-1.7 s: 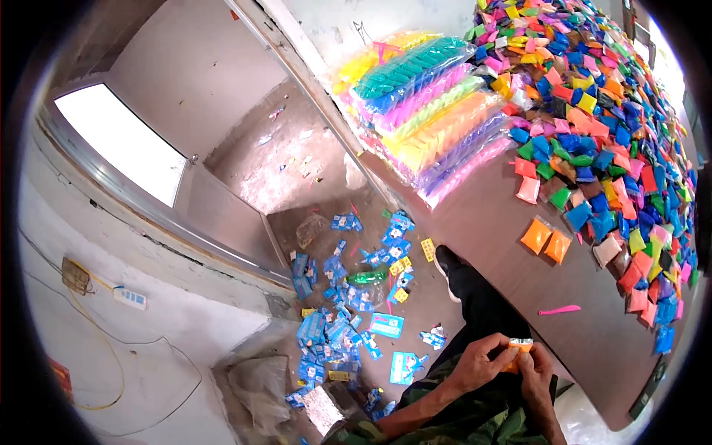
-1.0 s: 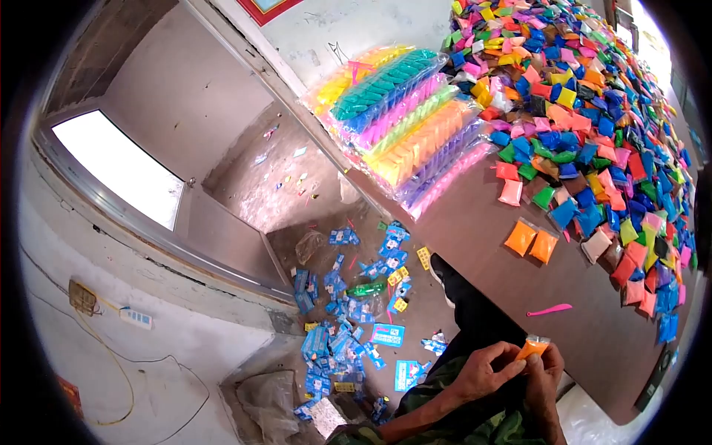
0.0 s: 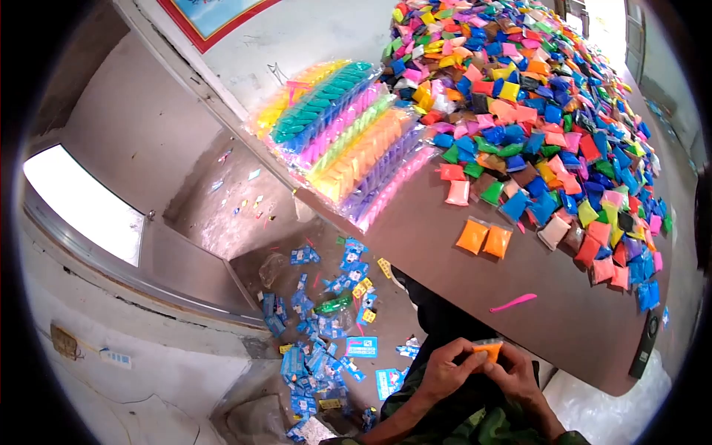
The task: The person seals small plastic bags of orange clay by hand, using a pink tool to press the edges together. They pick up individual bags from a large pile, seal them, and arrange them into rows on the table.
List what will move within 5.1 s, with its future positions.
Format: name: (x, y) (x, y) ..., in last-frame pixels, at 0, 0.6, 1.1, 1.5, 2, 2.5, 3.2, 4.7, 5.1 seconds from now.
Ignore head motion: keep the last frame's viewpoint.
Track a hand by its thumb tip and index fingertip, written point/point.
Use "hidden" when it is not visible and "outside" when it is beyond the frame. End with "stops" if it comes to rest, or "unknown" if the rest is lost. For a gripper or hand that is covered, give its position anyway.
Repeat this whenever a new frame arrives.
small orange clay bag: (487, 352) (484, 353) (487, 360) (489, 355) (488, 352) (489, 353) (490, 350) (515, 338) (535, 330)
left hand: (482, 355)/(476, 350) (481, 359)/(480, 350) (482, 357)/(478, 352) (484, 355)/(480, 351) (483, 355)/(481, 345) (483, 356)/(481, 350) (485, 355)/(483, 345) (511, 349)/(507, 344) (522, 343)/(517, 333)
right hand: (485, 362)/(483, 353) (487, 364)/(487, 350) (487, 366)/(487, 355) (489, 363)/(490, 353) (494, 358)/(486, 351) (494, 359)/(489, 351) (498, 355)/(491, 347) (520, 347)/(515, 337) (541, 336)/(540, 324)

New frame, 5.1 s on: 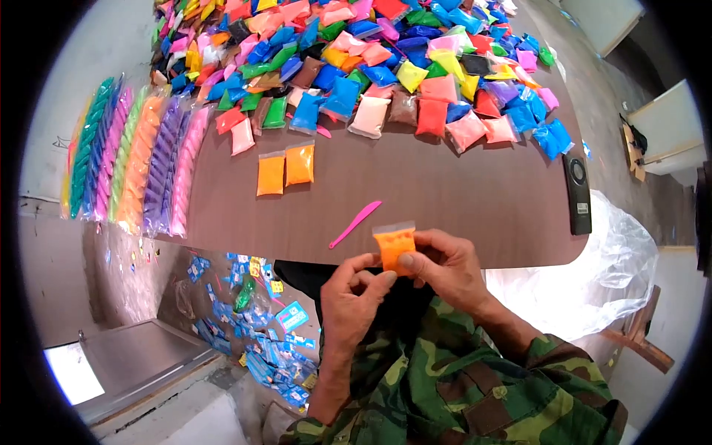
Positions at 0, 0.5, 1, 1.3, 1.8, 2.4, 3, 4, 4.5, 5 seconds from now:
small orange clay bag: (396, 248) (417, 221) (411, 218) (417, 218) (411, 216) (417, 215) (418, 215) (414, 218) stops
pink plastic clay tool: (356, 224) (354, 218) (372, 224) (373, 225) (401, 225) (411, 216) (408, 216) (391, 223) (382, 226) (385, 227)
left hand: (386, 271)/(376, 260) (352, 226)/(346, 224) (367, 232)/(364, 225) (367, 232)/(367, 223) (397, 228)/(395, 222) (407, 215)/(403, 211) (408, 210)/(401, 210) (388, 226)/(383, 229) (380, 228)/(373, 233) (385, 229)/(377, 235)
right hand: (404, 257)/(400, 237) (425, 236)/(433, 208) (414, 255)/(408, 220) (417, 254)/(416, 219) (420, 249)/(415, 229) (425, 248)/(417, 228) (422, 248)/(417, 227) (421, 246)/(420, 230) (416, 245)/(416, 227) (415, 246)/(416, 225)

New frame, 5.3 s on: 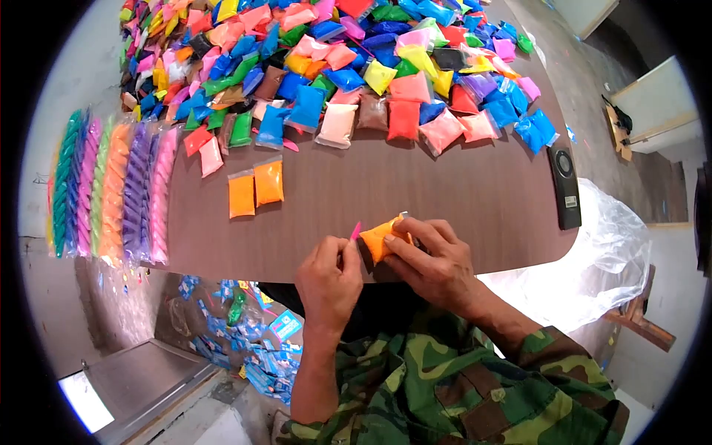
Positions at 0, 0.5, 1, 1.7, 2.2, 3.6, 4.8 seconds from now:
pink plastic clay tool: (353, 239) (351, 245) (343, 252) (384, 256) (351, 245) (360, 223) (368, 250)
left hand: (350, 244)/(346, 249) (348, 248)/(342, 255) (342, 254)/(336, 260) (381, 260)/(375, 256) (348, 251)/(344, 252) (357, 227)/(355, 220) (364, 255)/(359, 254)
right hand: (394, 260)/(392, 239) (393, 259)/(394, 243) (394, 259)/(395, 241) (403, 244)/(406, 230) (397, 253)/(402, 241) (397, 252)/(402, 245) (396, 255)/(397, 235)

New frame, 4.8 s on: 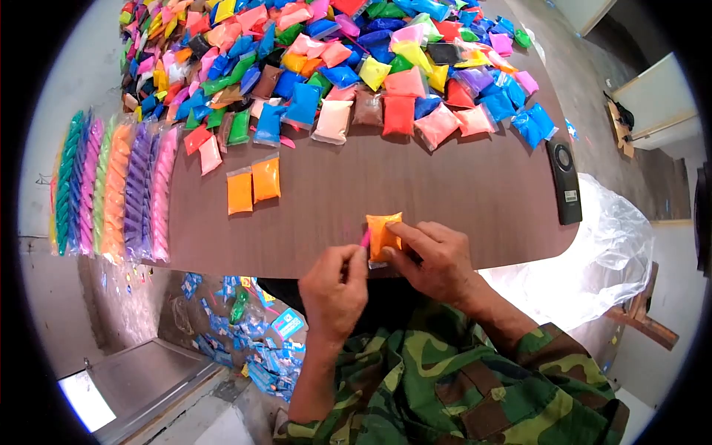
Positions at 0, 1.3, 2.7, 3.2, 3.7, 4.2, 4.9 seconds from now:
pink plastic clay tool: (364, 245) (340, 247) (354, 245) (361, 237) (362, 251) (344, 251) (302, 244)
left hand: (360, 250)/(355, 249) (342, 252)/(336, 254) (355, 251)/(349, 251) (358, 238)/(354, 239) (358, 254)/(352, 257) (341, 255)/(337, 258) (302, 250)/(297, 250)

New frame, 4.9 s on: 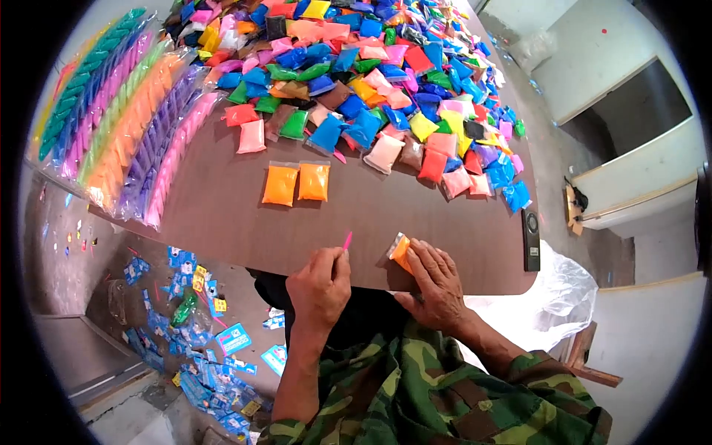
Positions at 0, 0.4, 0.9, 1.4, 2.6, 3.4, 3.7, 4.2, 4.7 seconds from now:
small orange clay bag: (404, 253) (404, 252) (400, 252) (403, 252) (378, 221) (341, 184) stops
pink plastic clay tool: (345, 248) (348, 252) (349, 255) (347, 252) (233, 182) stops
left hand: (344, 253)/(338, 253) (346, 259)/(341, 258) (347, 261)/(343, 257) (345, 257)/(339, 256) (232, 184)/(229, 186) stops
right hand: (397, 293)/(410, 251) (391, 294)/(405, 252) (387, 298)/(406, 252) (403, 298)/(412, 252) (378, 246)/(385, 219) (336, 201)/(347, 171) (332, 205)/(343, 174) (337, 200)/(347, 174) (340, 195)/(350, 173)

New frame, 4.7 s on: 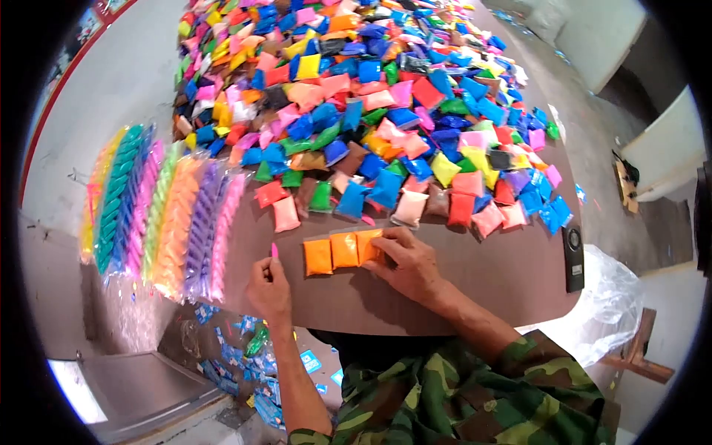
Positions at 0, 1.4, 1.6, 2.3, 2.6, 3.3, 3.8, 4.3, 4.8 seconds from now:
small orange clay bag: (536, 161) (536, 161) (536, 161) (536, 161) (536, 161) (539, 162) (504, 196) (398, 249) (406, 244)
right hand: (369, 264)/(375, 243) (379, 257)/(384, 246) (383, 253)/(385, 246) (385, 251)/(386, 240) (386, 253)/(385, 242) (542, 169)/(545, 166) (506, 208)/(510, 201) (404, 256)/(407, 245) (407, 275)/(406, 244)

